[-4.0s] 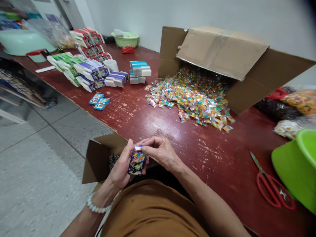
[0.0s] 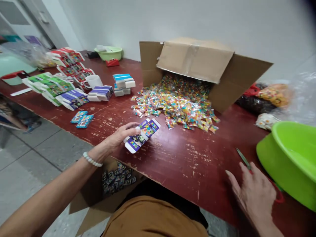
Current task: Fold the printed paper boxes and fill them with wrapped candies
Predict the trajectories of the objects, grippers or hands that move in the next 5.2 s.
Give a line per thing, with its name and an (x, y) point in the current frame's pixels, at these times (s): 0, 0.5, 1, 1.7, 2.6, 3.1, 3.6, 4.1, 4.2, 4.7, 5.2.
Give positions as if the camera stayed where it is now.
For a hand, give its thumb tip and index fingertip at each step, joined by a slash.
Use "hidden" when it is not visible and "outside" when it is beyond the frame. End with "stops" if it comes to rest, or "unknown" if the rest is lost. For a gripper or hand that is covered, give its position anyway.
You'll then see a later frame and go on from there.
red-handled scissors: (249, 169) (253, 173) (228, 173) (181, 172) (176, 168) (203, 161) (230, 151) (244, 166) stops
bundle of flat purple printed boxes: (142, 135) (151, 147) (154, 144) (156, 144) (156, 146) (155, 143) (152, 145) (149, 145) (148, 146) (151, 146) (154, 145)
white paper band: hidden (150, 141) (154, 140) (158, 140) (160, 140) (145, 141) (128, 141) (126, 139) (122, 138) (134, 127) (134, 129)
left hand: (142, 130)/(142, 125) (149, 155)/(154, 129) (154, 154)/(149, 123) (155, 140)/(152, 140) (156, 139)/(155, 140) (161, 139)/(157, 138) (128, 132)/(126, 129) (129, 138)/(131, 137) (131, 140)/(131, 140) (141, 137)/(141, 129) (155, 141)/(145, 132)
right hand: (228, 170)/(238, 161) (253, 178)/(255, 172) unknown

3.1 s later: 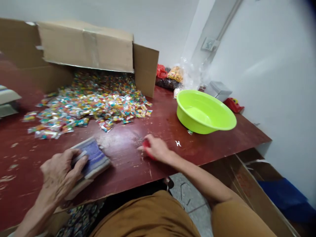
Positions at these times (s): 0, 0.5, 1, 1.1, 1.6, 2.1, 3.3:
red-handled scissors: (147, 147) (164, 127) (174, 133) stops
bundle of flat purple printed boxes: (89, 163) (84, 168) (79, 170) (79, 172) (84, 169) (90, 165) (132, 164)
white paper band: (70, 169) (35, 188) (31, 188) (20, 192) (38, 165) (37, 168) (37, 168)
left hand: (91, 155)/(84, 157) (19, 180)/(17, 177) (35, 184)/(42, 179) (41, 184)/(44, 183) (54, 172)/(55, 160) (86, 162)/(66, 159) (3, 174)/outside
right hand: (143, 147)/(146, 144) (161, 134)/(159, 132) (80, 175)/(76, 139) (81, 184)/(65, 148) (78, 184)/(74, 151) (90, 180)/(82, 149) (128, 163)/(123, 146)

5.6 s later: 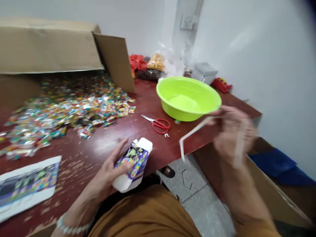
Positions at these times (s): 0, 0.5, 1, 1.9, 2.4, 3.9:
bundle of flat purple printed boxes: (133, 163) (102, 165) (58, 179) (31, 192) (10, 204) (10, 204)
purple printed candy box: hidden hidden hidden (87, 173) (77, 194) (68, 214)
left hand: (134, 161)/(125, 140) (102, 163)/(96, 147) (75, 171)/(65, 163) (90, 174)/(70, 165) (61, 197)/(96, 178) (59, 202)/(68, 191)

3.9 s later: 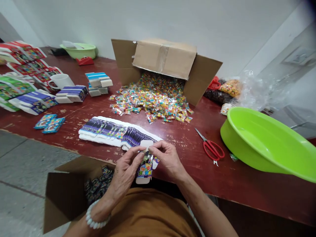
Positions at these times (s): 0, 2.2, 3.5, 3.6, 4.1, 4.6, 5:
purple printed candy box: (145, 165) (112, 183) (125, 174) (124, 172) (128, 171) (125, 171) (117, 178)
left hand: (145, 153)/(145, 150) (119, 176)/(120, 169) (129, 154)/(136, 158) (125, 149)/(135, 158) (123, 146)/(140, 153) (124, 154)/(130, 151) (114, 155)/(122, 155)
right hand: (148, 149)/(151, 150) (171, 113)/(169, 115) (129, 158)/(130, 156) (129, 158)/(131, 159) (130, 155)/(126, 157) (119, 186)/(121, 157) (123, 185)/(129, 151)

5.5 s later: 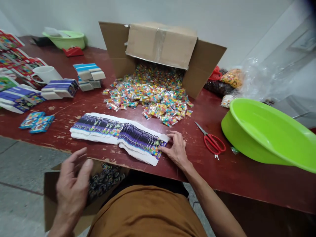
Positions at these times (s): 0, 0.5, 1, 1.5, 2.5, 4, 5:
purple printed candy box: (158, 147) (149, 166) (145, 160) (146, 161) (141, 167) (114, 182) (129, 175)
left hand: (93, 158)/(88, 149) (152, 172)/(165, 168) (156, 160)/(155, 161) (151, 159)/(142, 146) (136, 149)/(150, 166) (120, 181)/(124, 173) (128, 149)/(139, 147)
right hand: (160, 144)/(167, 138) (156, 144)/(155, 140) (151, 152)/(152, 146) (151, 149)/(151, 144) (144, 150)/(144, 152) (168, 125)/(166, 124) (135, 162)/(135, 163)

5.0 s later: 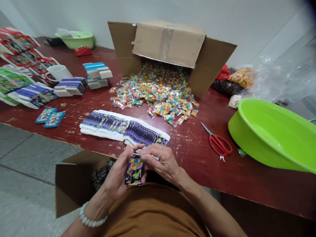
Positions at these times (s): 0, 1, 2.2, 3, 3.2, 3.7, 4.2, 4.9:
purple printed candy box: hidden (159, 145) (146, 159) (149, 169) (149, 167) (149, 149) (141, 150) (143, 158)
right hand: (140, 157)/(140, 159) (162, 142)/(166, 131) (151, 152)/(149, 148) unknown

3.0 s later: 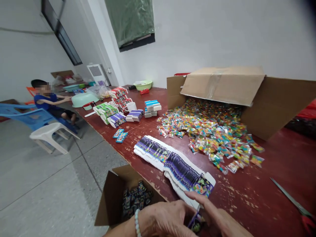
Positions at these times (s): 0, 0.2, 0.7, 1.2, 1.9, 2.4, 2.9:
purple printed candy box: (197, 221) (196, 218) (195, 192) (187, 191) (190, 202) (185, 196) (186, 202)
left hand: outside outside (199, 205)/(192, 190) (189, 192)/(180, 174) (188, 184)/(192, 186) (185, 177)/(193, 186) (184, 177)/(194, 193)

